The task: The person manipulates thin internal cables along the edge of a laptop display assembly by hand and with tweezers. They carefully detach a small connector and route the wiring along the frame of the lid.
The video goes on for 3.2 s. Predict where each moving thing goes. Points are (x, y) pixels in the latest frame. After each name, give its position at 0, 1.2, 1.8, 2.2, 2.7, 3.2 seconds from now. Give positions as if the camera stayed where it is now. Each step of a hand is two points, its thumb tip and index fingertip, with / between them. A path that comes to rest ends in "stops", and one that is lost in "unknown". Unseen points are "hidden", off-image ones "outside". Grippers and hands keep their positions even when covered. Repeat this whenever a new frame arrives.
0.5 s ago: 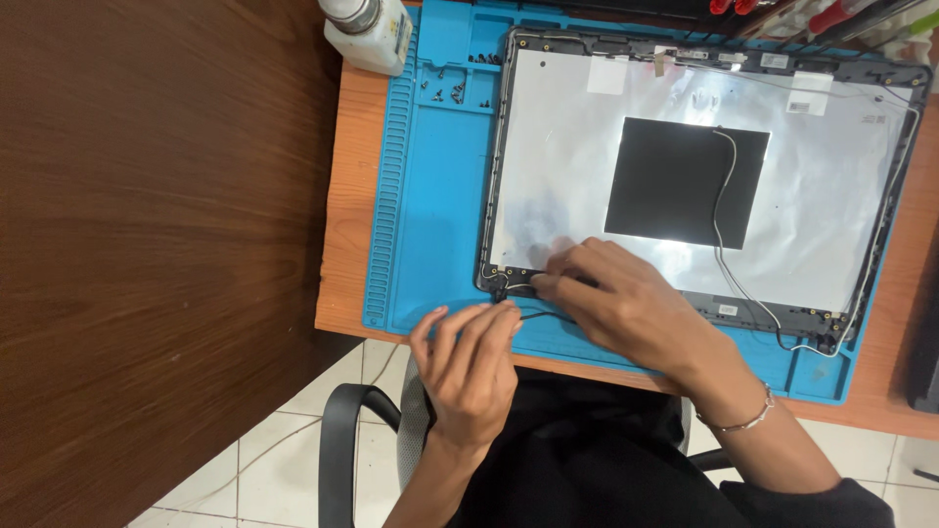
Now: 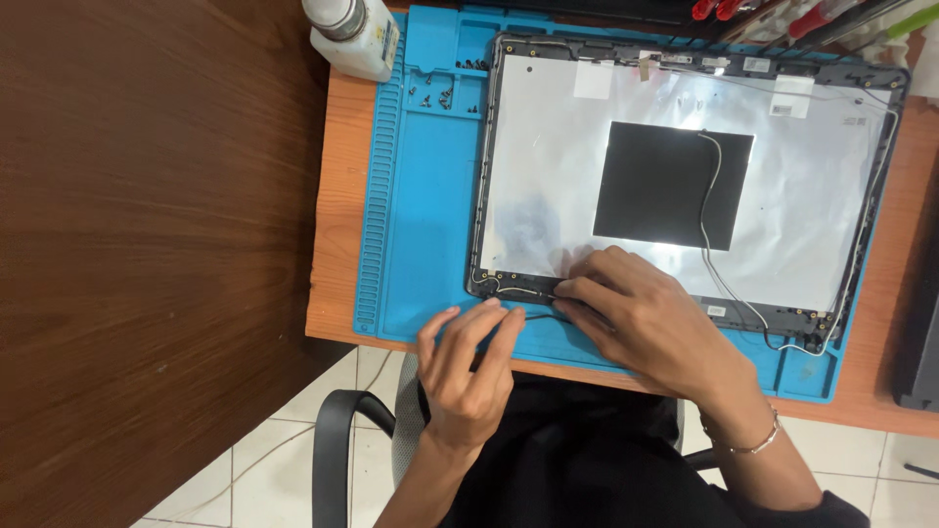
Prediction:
thin white antenna cable: (518, 290) (524, 293) (530, 296) (545, 299) (566, 294) (568, 292)
left hand: (505, 321)/(519, 311) (506, 310)/(499, 301) (497, 310)/(507, 289) (501, 310)/(530, 289) (502, 314)/(541, 296) (505, 312)/(546, 293)
right hand: (566, 318)/(564, 298) (568, 319)/(573, 303) (580, 323)/(569, 298) (598, 328)/(570, 295) (606, 315)/(607, 293) (609, 322)/(598, 295)

